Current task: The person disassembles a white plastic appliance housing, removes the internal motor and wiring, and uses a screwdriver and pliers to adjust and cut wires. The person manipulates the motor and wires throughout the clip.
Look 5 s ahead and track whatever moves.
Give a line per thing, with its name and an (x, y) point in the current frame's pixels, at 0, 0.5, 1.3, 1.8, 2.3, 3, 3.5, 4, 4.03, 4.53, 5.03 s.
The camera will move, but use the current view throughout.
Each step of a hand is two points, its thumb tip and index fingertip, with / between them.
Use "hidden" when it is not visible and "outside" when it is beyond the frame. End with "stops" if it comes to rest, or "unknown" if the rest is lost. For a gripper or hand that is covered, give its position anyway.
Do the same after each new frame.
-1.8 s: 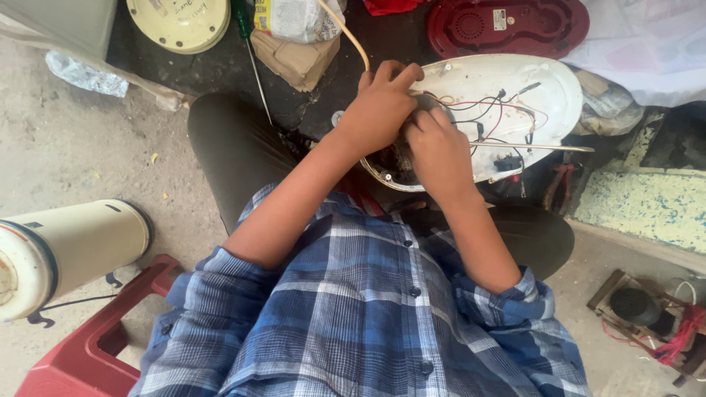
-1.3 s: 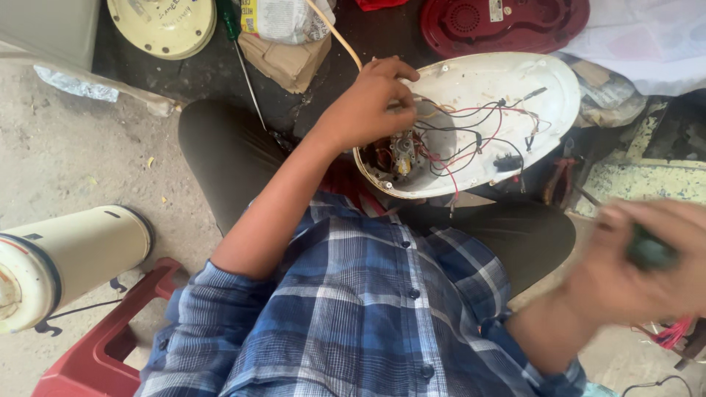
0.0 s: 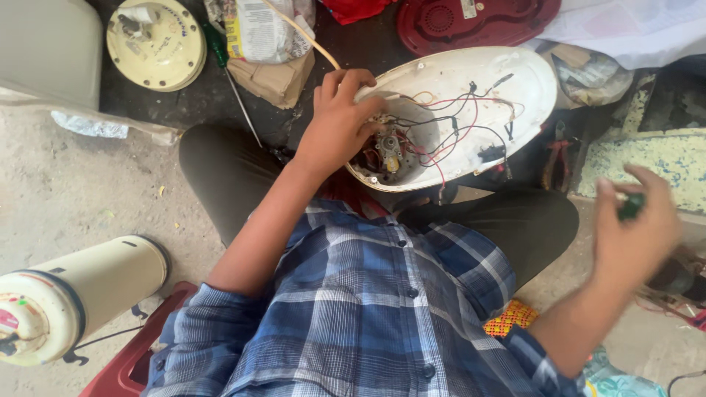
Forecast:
white plastic appliance housing: (455, 117) (451, 112) (460, 118) (474, 120) (477, 124) (481, 133) (479, 119) (475, 106) (476, 106) (467, 98) (528, 109)
green-handled long screwdriver: (630, 205) (535, 153) hidden hidden hidden hidden (552, 205) (553, 203) (553, 204) (552, 186) (584, 218)
left hand: (378, 129)/(382, 110) (353, 125)/(344, 106) (347, 125)/(347, 111) (348, 128)/(350, 113) (350, 134)/(352, 115) (357, 171)/(355, 122) (365, 141)/(362, 97) (372, 98)/(379, 69) (373, 95)/(379, 70) (381, 47)/(401, 48) (375, 72)/(389, 46)
right hand: (607, 199)/(628, 187) (535, 105)/(537, 94) (534, 128)/(544, 97) (551, 136)/(567, 101) (559, 140)/(575, 102) (569, 150)/(583, 113) (565, 133)/(570, 108) (566, 130)/(604, 84) (565, 131)/(602, 86) (576, 114)/(579, 90) (650, 149)/(689, 104)

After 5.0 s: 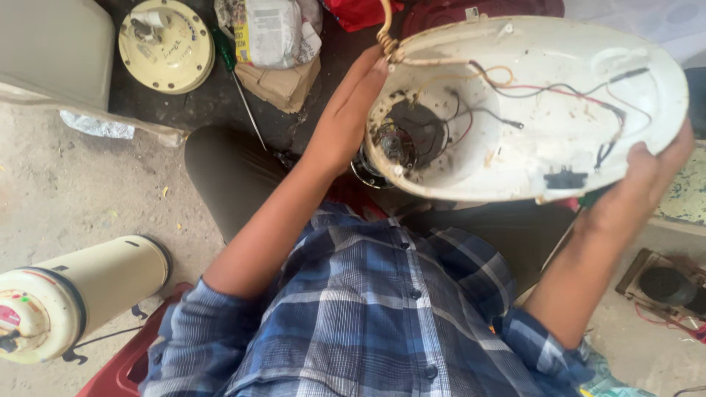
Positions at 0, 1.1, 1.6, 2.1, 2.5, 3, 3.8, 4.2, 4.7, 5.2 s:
white plastic appliance housing: (521, 110) hidden hidden (437, 23) (414, 31) (404, 49) stops
electric motor with wires: (395, 143) (395, 143) (395, 143) (395, 143) (395, 143) (387, 142) (391, 147) (377, 125) (327, 130) (324, 132)
green-handled long screwdriver: (576, 216) (678, 210) (543, 236) (545, 241) (551, 243) (556, 243) (553, 240) (554, 239) stops
right hand: (636, 149)/(672, 107) (643, 185)/(660, 173) (507, 204)/(509, 200) (504, 201)/(506, 198) (509, 202)/(510, 202) stops

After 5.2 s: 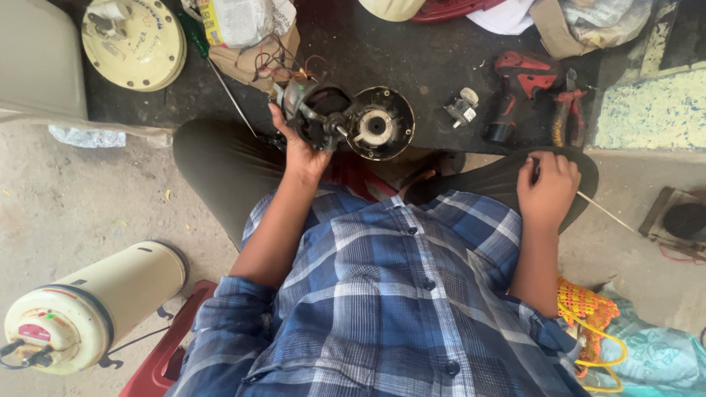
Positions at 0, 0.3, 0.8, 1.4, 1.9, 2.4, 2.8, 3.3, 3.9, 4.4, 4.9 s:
electric motor with wires: (314, 112) (315, 98) (318, 91) (329, 90) (349, 94) (374, 107) (369, 103) (354, 106) (351, 101) (372, 110) (381, 118)
green-handled long screwdriver: (584, 196) (584, 184) (618, 202) (429, 192) (400, 189) (401, 196) (401, 196) (439, 192) (450, 79) (443, 76) (443, 76)
left hand: (269, 107)/(316, 89) (272, 96)/(314, 83) (277, 87)/(318, 72) (289, 82)/(332, 68) (341, 88)/(333, 70) (391, 139)/(358, 74) (386, 133)/(353, 70) (346, 116)/(334, 77) (312, 89)/(348, 74) (353, 113)/(355, 84) (391, 140)/(367, 81)
right hand: (531, 164)/(533, 161) (530, 164)/(529, 162) (589, 172)/(584, 164) (495, 201)/(484, 199) (424, 230)/(417, 224) (415, 244)/(407, 239) (408, 247)/(402, 242) (437, 254)/(426, 247) (439, 110)/(439, 94) (374, 167)/(404, 102) (381, 168)/(430, 94)

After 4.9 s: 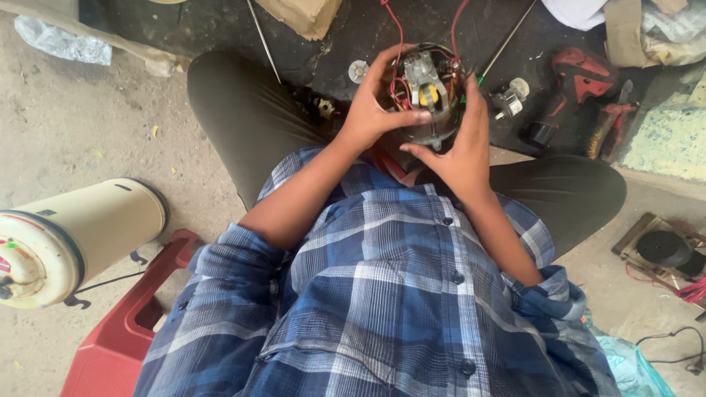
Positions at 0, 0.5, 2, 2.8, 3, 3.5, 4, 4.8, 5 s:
electric motor with wires: (424, 93) (408, 75) (440, 110) (440, 103) (438, 103) (434, 109) (437, 109) (440, 94) (444, 103)
left hand: (423, 119)/(411, 47) (373, 56)/(390, 48) (438, 140)/(428, 71) (388, 129)/(394, 108) (391, 128)/(394, 110) (365, 79)/(357, 68) (337, 16)/(327, 13) (442, 64)/(440, 22) (466, 108)/(470, 59)
right hand: (404, 147)/(477, 77) (488, 109)/(489, 90) (417, 134)/(473, 84) (422, 128)/(469, 97) (419, 129)/(466, 97) (414, 133)/(460, 101) (417, 131)/(463, 98) (421, 121)/(465, 84) (413, 122)/(452, 83)

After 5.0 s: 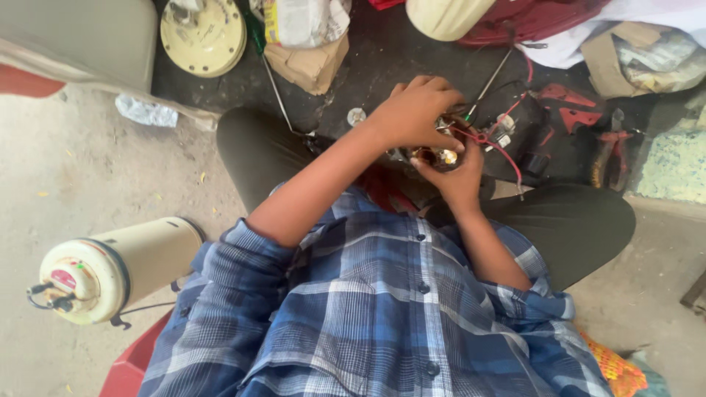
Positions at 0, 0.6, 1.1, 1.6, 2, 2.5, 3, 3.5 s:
electric motor with wires: (441, 141) (429, 128) (407, 140) (417, 142) (412, 151) (405, 143) (411, 108) (407, 113)
left hand: (460, 144)/(460, 101) (440, 95)/(450, 60) (462, 232)/(470, 225) (405, 144)/(406, 60) (414, 174)/(422, 109) (392, 169)/(412, 100) (406, 131)/(407, 64) (402, 140)/(411, 71)
right hand: (416, 159)/(450, 123) (427, 153)/(453, 119) (421, 172)/(424, 148) (430, 167)/(457, 113) (420, 175)/(449, 127) (412, 167)/(444, 127) (415, 120)/(435, 87) (408, 128)/(439, 105)

